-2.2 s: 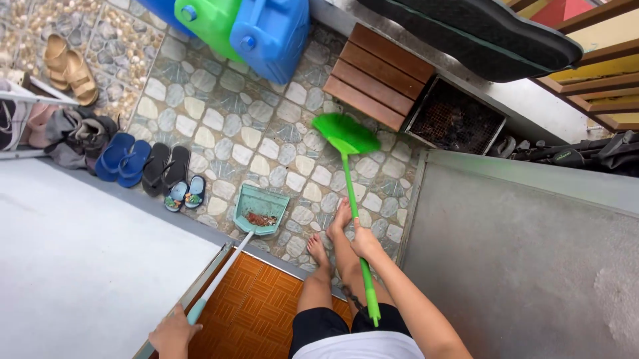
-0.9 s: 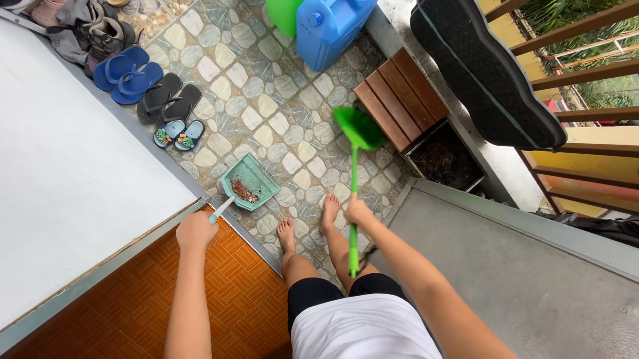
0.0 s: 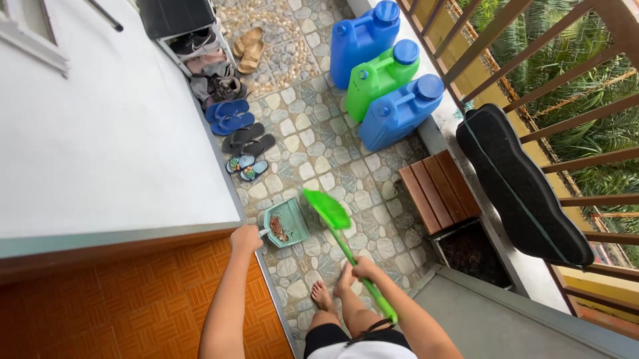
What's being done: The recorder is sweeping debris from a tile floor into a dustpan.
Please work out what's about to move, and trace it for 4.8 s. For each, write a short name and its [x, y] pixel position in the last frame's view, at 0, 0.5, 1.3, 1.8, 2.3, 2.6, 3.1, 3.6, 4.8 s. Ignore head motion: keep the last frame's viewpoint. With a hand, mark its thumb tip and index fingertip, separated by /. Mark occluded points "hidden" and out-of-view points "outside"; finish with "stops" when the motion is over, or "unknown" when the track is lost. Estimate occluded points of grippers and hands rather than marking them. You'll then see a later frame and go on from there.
green plastic broom: [344, 246] [355, 159] [347, 252] [316, 160] [352, 260] [311, 177] [339, 284] [296, 229] [334, 172]
teal long-handled dustpan: [283, 224] [277, 251] [294, 286] [299, 318] [297, 326] [296, 339] [297, 343] stops
small light-blue child's sandal: [254, 171] [254, 171] [254, 171] [254, 171] [254, 171] [254, 171] [254, 171] [244, 214] [244, 188]
left hand: [255, 243]/[253, 239] [264, 339]/[254, 327] outside outside outside outside outside outside outside
right hand: [354, 273]/[353, 264] [375, 185]/[374, 164] [378, 240]/[377, 245] [339, 183]/[339, 180] [381, 246]/[372, 250] [337, 193]/[331, 185] [366, 272]/[345, 272] [329, 221]/[314, 223] [354, 180]/[348, 173]

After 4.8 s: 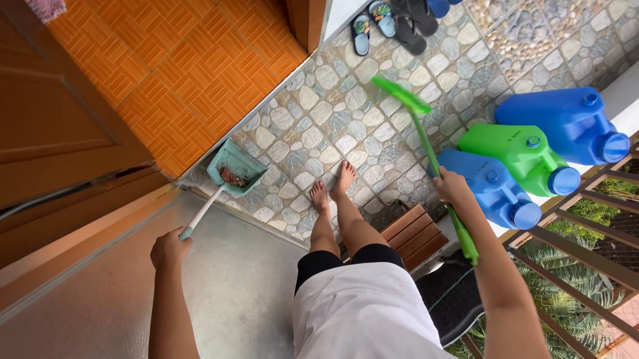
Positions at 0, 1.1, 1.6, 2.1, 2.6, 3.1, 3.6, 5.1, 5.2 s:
green plastic broom: [429, 155] [331, 162] [227, 164] [294, 211] [237, 196] [334, 215] [301, 232] [324, 167] [305, 147]
teal long-handled dustpan: [234, 173] [219, 215] [288, 244] [300, 257] [308, 271] [334, 268] [361, 256] [337, 252] [308, 242]
left hand: [190, 240]/[185, 229] [253, 274]/[239, 270] [346, 282]/[340, 287] [347, 288]/[347, 292] [373, 303]/[366, 303] [394, 286]/[397, 291] [429, 265]/[428, 267] [396, 273]/[392, 276] [372, 271]/[365, 274]
right hand: [427, 180]/[431, 170] [368, 189]/[351, 164] [251, 166]/[251, 163] [308, 208]/[305, 204] [267, 197]/[259, 190] [344, 196]/[330, 202] [324, 229]/[320, 226] [370, 152]/[338, 151] [354, 142]/[322, 131]

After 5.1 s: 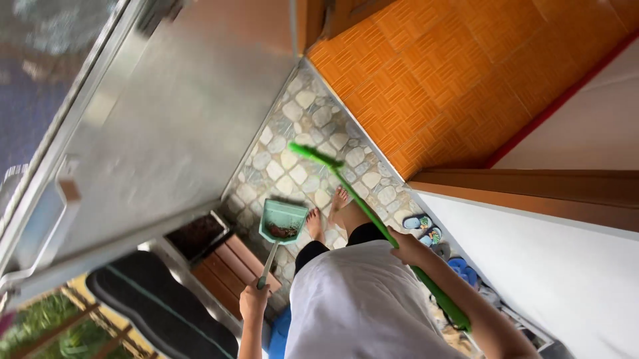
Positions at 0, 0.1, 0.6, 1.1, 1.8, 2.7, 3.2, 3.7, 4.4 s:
green plastic broom: [371, 216] [392, 203] [501, 103] [450, 44] [404, 82] [439, 96] [558, 101] [502, 101] [488, 132]
teal long-handled dustpan: [282, 225] [293, 199] [340, 81] [340, 57] [342, 48] [346, 50] [349, 47] [351, 56] [333, 95]
left hand: [269, 284]/[262, 280] [274, 261]/[265, 254] [298, 139]/[290, 134] [304, 95]/[297, 88] [308, 65]/[301, 63] [304, 81]/[296, 74] [307, 90]/[298, 81] [290, 67]/[286, 60] [294, 190]/[284, 192]
right hand: [391, 254]/[385, 227] [403, 242]/[405, 216] [502, 129]/[495, 133] [448, 66]/[444, 68] [436, 114]/[430, 106] [461, 125]/[454, 124] [547, 123]/[542, 123] [509, 125]/[504, 122] [489, 156]/[485, 152]

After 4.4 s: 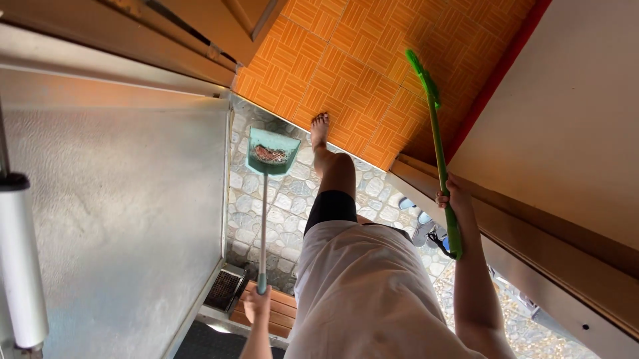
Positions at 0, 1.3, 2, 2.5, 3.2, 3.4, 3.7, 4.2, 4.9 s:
green plastic broom: [439, 150] [361, 91] [397, 67] [500, 82] [489, 103] [523, 22] [509, 14] [507, 58] [491, 33]
teal long-handled dustpan: [271, 158] [295, 32] [338, 10] outside outside outside outside outside outside
left hand: [268, 281]/[261, 283] [246, 90]/[235, 83] [268, 39]/[261, 28] outside outside outside outside outside outside
right hand: [447, 179]/[442, 172] [389, 113]/[378, 115] [408, 90]/[396, 100] [487, 121]/[479, 114] [481, 97]/[479, 96] [511, 37]/[508, 29] [485, 5]/[478, 13] [496, 38]/[495, 41] outside/[476, 16]

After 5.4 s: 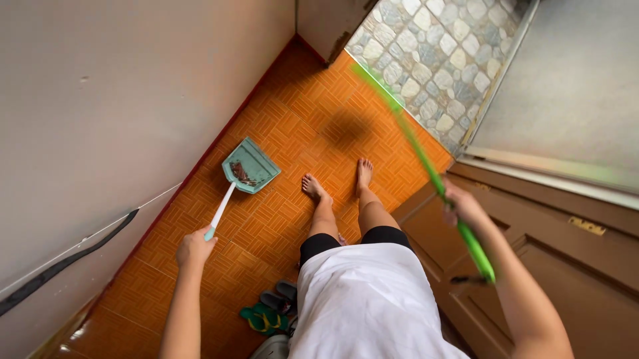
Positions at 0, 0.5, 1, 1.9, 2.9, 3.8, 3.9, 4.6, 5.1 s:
green plastic broom: [424, 160] [354, 158] [460, 181] [443, 204] [375, 172] [315, 238] [323, 235] [386, 222] [463, 148]
teal long-handled dustpan: [248, 171] [264, 170] [264, 170] [256, 183] [223, 216] [219, 217] stops
left hand: [216, 238]/[209, 225] [239, 225]/[234, 212] [246, 224]/[241, 211] [219, 259]/[215, 244] [173, 312]/[169, 300] [162, 313]/[156, 304] [168, 304]/[163, 299] [347, 162]/[337, 156] [417, 116]/[404, 115]
right hand: [444, 188]/[437, 181] [361, 178]/[359, 174] [457, 207]/[456, 197] [441, 228]/[436, 223] [373, 190]/[369, 191] [323, 267]/[326, 247] [329, 261]/[333, 246] [376, 236]/[380, 205] [461, 151]/[448, 153]

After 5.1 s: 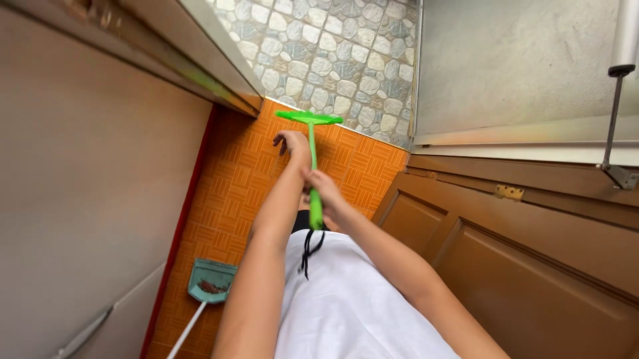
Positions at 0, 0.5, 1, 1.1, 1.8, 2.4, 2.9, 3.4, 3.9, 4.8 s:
green plastic broom: [313, 165] [377, 105] [338, 59] [321, 43] [391, 84] outside [376, 58] outside [343, 36] outside
left hand: [298, 141]/[286, 145] [365, 140]/[362, 146] [316, 67]/[312, 70] [295, 55]/[292, 58] [370, 88]/[371, 96] outside [351, 66]/[348, 74] outside [328, 56]/[329, 57] [285, 2]/outside
right hand: [307, 170]/[307, 172] [367, 135]/[370, 131] [428, 135]/[422, 138] [431, 143]/[426, 146] [419, 131]/[414, 134] [395, 144]/[390, 147] [383, 122]/[380, 127] [387, 127]/[384, 131] [390, 135]/[386, 139] [401, 87]/[399, 89]

